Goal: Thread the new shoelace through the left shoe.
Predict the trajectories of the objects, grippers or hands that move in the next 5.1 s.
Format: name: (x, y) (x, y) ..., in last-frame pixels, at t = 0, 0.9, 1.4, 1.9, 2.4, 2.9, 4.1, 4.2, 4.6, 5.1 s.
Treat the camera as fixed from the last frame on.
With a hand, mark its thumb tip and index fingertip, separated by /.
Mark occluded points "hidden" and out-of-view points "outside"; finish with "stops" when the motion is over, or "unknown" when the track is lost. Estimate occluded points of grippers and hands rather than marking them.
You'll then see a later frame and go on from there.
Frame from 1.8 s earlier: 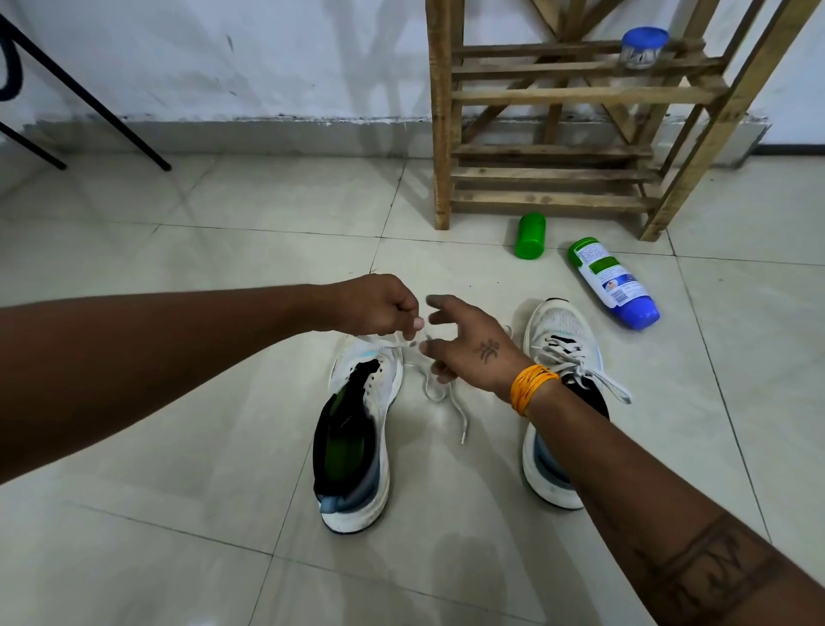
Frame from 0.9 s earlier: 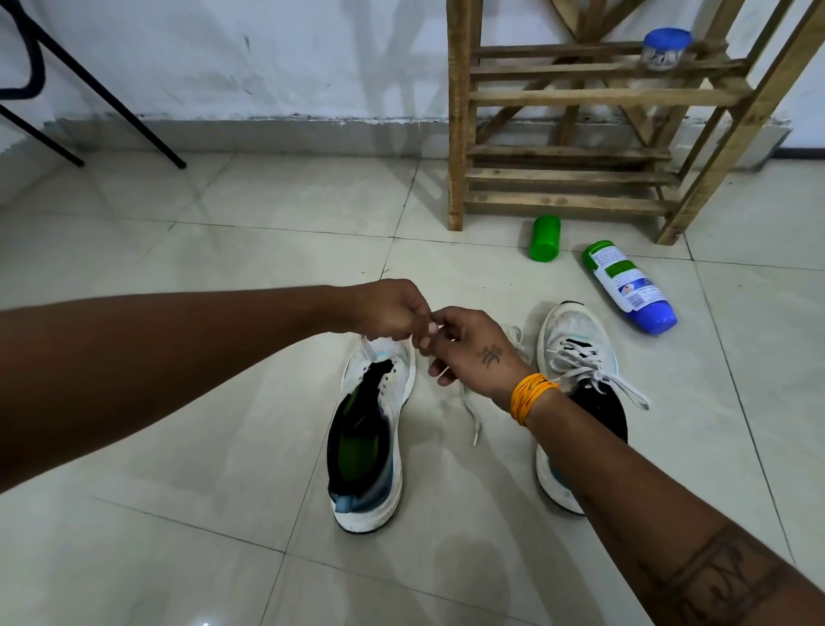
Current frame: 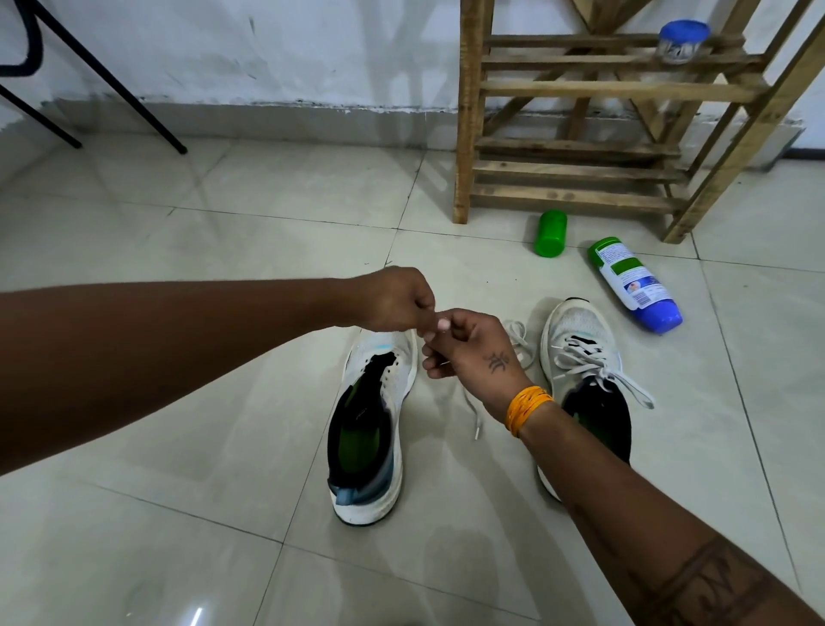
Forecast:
white shoelace: (436, 330) (508, 345) (506, 346) (507, 356) (505, 358) (503, 359) (497, 361) (495, 360) (498, 358) (439, 367)
white sneaker with green insole: (370, 423) (371, 420) (399, 440) (405, 446) (406, 448) (406, 445) (404, 435) (406, 436) (411, 432) (413, 425)
left hand: (446, 323)/(422, 337) (392, 341)/(383, 343) (416, 380)/(414, 377) (399, 383)/(401, 392) (392, 383)/(410, 387) (399, 386)/(409, 380) (363, 363)/(368, 369) (339, 360)/(337, 367) (394, 373)/(396, 366) (353, 370)/(351, 368)
right hand: (433, 335)/(427, 338) (436, 348)/(426, 355) (430, 364)/(425, 359) (426, 381)/(424, 391) (418, 381)/(420, 388) (420, 379)/(419, 387) (423, 415)/(420, 396) (438, 413)/(431, 389) (429, 408)/(428, 379) (448, 404)/(441, 374)

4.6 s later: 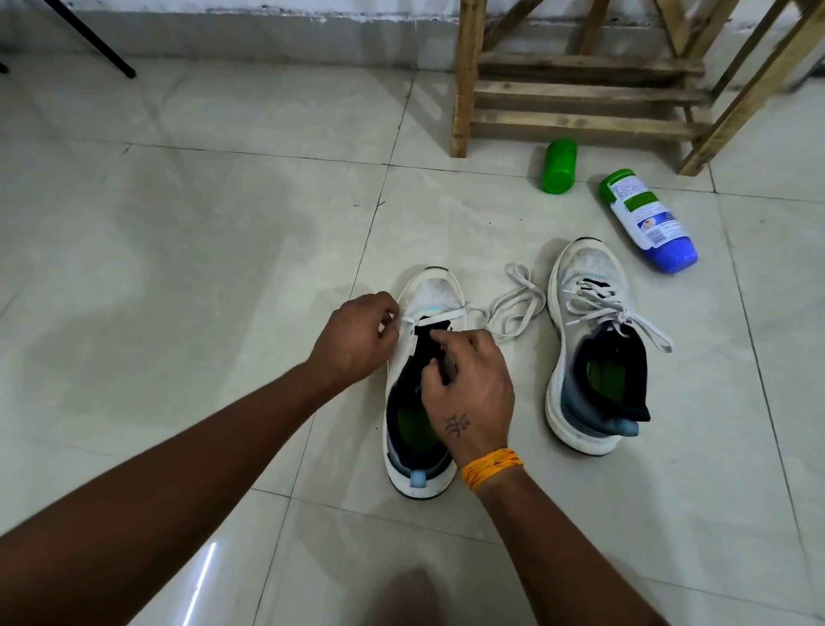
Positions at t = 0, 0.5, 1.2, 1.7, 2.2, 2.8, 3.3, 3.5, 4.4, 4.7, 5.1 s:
white shoelace: (505, 305) (442, 316) (430, 306) (446, 292) (419, 303) (418, 298) (415, 307) (414, 304) (461, 277) (449, 272) (451, 288)
white sneaker with green insole: (416, 385) (418, 377) (425, 366) (423, 363) stops
left hand: (395, 323)/(395, 316) (350, 321)/(348, 319) (362, 315)/(357, 316) (408, 307)/(409, 304) (336, 327)/(329, 321) (374, 311)/(361, 313) (354, 339)/(345, 338) (376, 315)/(372, 317) (445, 275)/(447, 297) (413, 248)/(394, 283) (446, 268)/(439, 283)
right hand: (436, 360)/(433, 329) (454, 355)/(446, 323) (463, 340)/(455, 314) (450, 330)/(451, 313) (445, 339)/(435, 327) (447, 336)/(437, 320) (453, 335)/(444, 317) (453, 330)/(452, 309) (457, 282)/(458, 274) (479, 283)/(475, 277) (460, 287)/(455, 286)

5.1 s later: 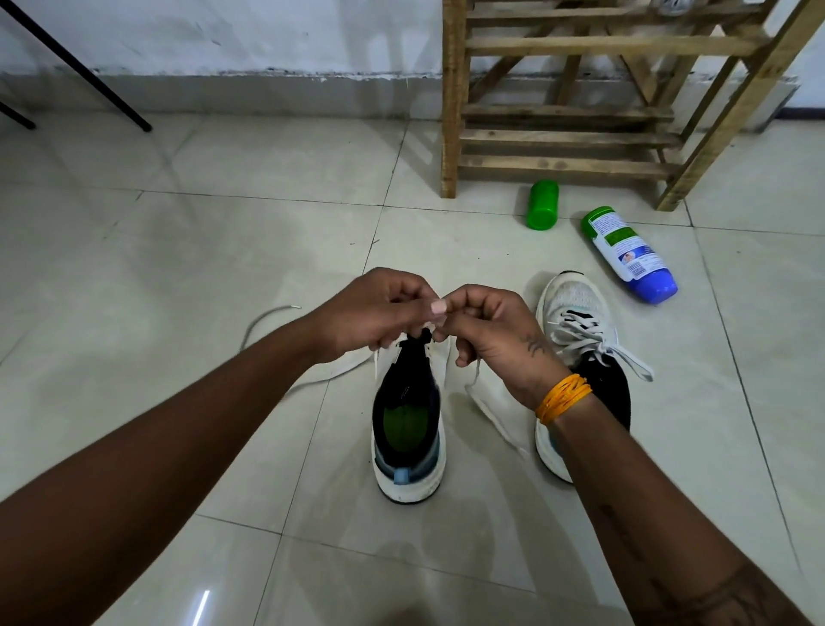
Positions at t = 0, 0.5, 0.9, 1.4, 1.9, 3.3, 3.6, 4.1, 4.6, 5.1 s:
white shoelace: (436, 323) (429, 329) (411, 324) (407, 324) (427, 323) (337, 348) (342, 350) (344, 356) stops
left hand: (430, 304)/(424, 317) (434, 324)/(434, 332) (380, 318)/(371, 325) (353, 312)/(345, 318) (421, 322)/(436, 318) (420, 341)/(422, 343) (425, 340)/(427, 344) (426, 341)/(431, 348) (424, 341)/(430, 342) (426, 335)/(430, 337)
right hand: (444, 321)/(440, 320) (431, 332)/(428, 328) (450, 321)/(453, 324) (459, 326)/(456, 328) (433, 320)/(444, 325) (444, 348)/(448, 351) (449, 345)/(443, 346) (443, 347)/(436, 339) (436, 348)/(437, 336) (438, 341)/(436, 335)

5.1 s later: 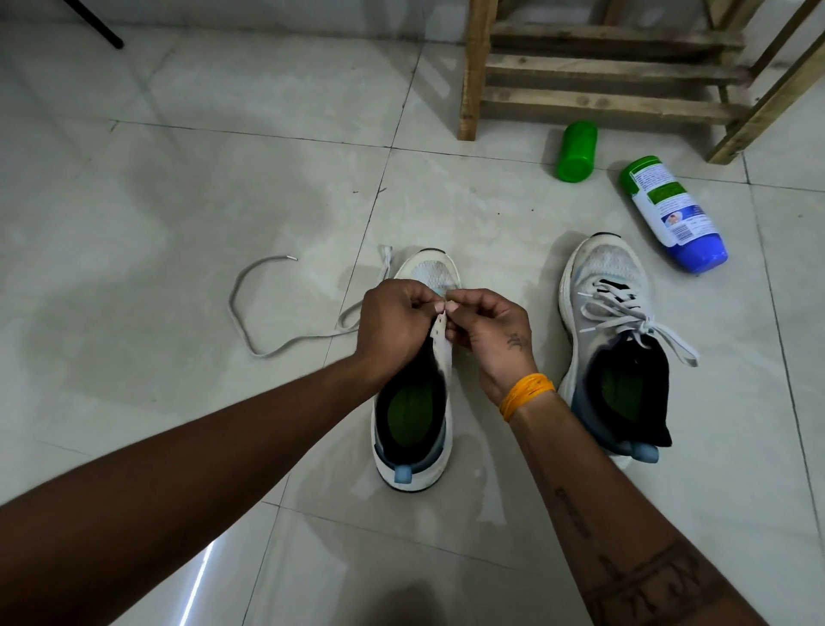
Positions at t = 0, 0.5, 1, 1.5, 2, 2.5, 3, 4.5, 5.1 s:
white shoelace: (343, 325) (390, 300) (396, 296) (402, 294) (407, 291) (416, 295) (416, 297) (414, 295) (423, 303)
left hand: (438, 303)/(442, 305) (411, 343)/(400, 334) (387, 332)/(380, 332) (383, 329)/(378, 330) (388, 335)/(382, 336) (386, 333)/(382, 333) (384, 331)/(380, 333) (381, 329)/(378, 332) (388, 329)/(381, 337)
right hand: (451, 309)/(448, 302) (475, 302)/(470, 306) (454, 298)/(461, 302) (469, 311)/(473, 301) (464, 309)/(471, 305) (469, 308)/(471, 299) (468, 314)/(469, 305) (487, 312)/(486, 303) (496, 313)/(498, 310)

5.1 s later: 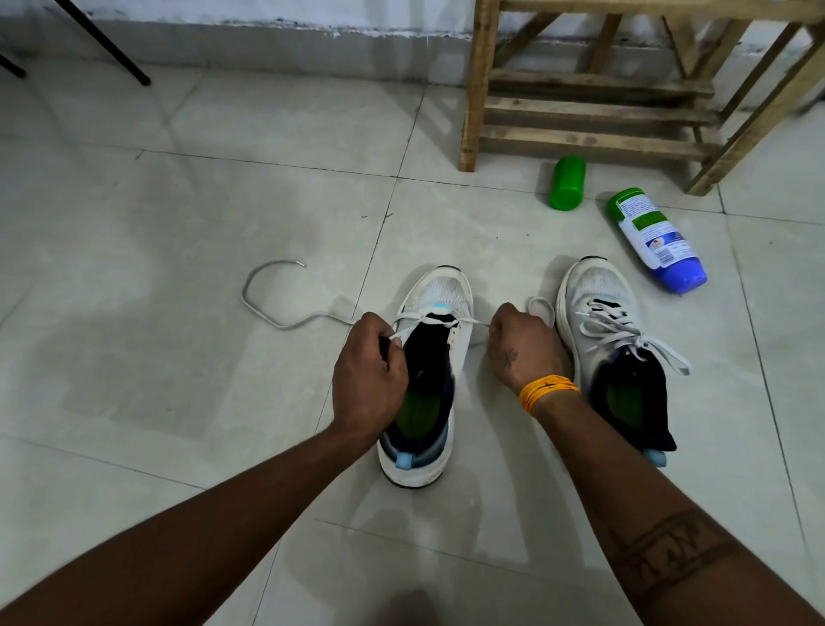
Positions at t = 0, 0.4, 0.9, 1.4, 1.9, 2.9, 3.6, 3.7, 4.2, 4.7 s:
white shoelace: (428, 319) (430, 317) (431, 304) (425, 300) (451, 176) outside outside outside outside (518, 245)
white sneaker with green insole: (424, 377) (424, 377) (427, 360) hidden hidden hidden hidden hidden hidden hidden
left hand: (398, 340)/(391, 348) (402, 314)/(405, 308) (389, 306)/(388, 314) (418, 253)/(417, 263) (446, 75)/(453, 116) unknown
right hand: (497, 328)/(499, 325) (472, 321)/(476, 320) (483, 312)/(489, 313) (466, 262)/(461, 272) (489, 96)/(484, 111) unknown

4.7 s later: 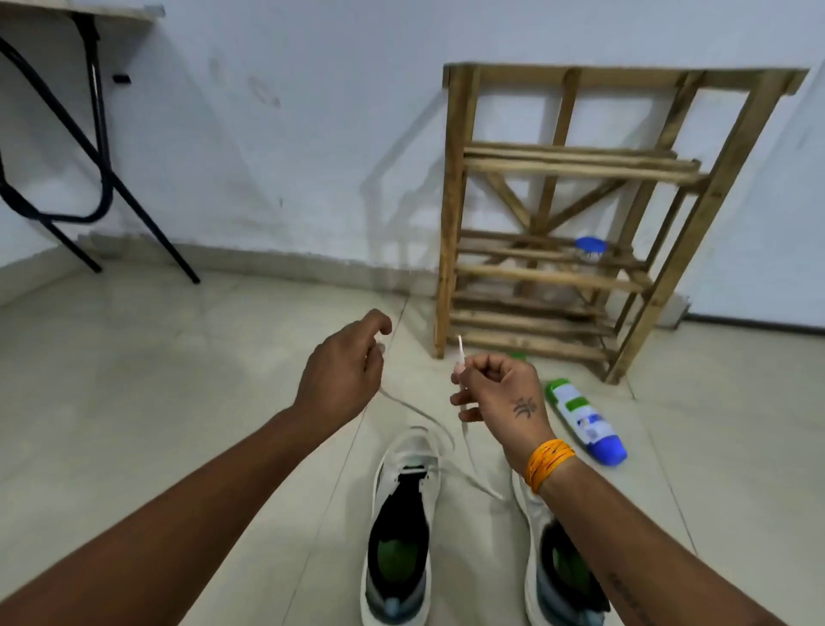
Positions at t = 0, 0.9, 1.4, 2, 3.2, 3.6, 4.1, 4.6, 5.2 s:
white shoelace: (462, 432) (423, 468) (414, 469) (414, 465) (431, 342) (435, 247) (445, 231) (436, 233) (439, 330)
white sneaker with green insole: (401, 529) (400, 515) (402, 509) (414, 437) stops
left hand: (377, 347)/(386, 335) (390, 465)/(389, 475) (366, 461)/(369, 470) (365, 437)/(375, 430) (411, 232)/(420, 231) (439, 82)/(451, 88) (454, 49)/(464, 59) (455, 44)/(457, 54) (414, 192)/(415, 199)
right hand: (462, 372)/(461, 381) (416, 510)/(421, 505) (426, 512)/(425, 504) (442, 475)/(442, 462) (461, 236)/(454, 242) (474, 86)/(474, 94) (488, 47)/(484, 63) (473, 41)/(472, 54) (460, 202)/(460, 210)

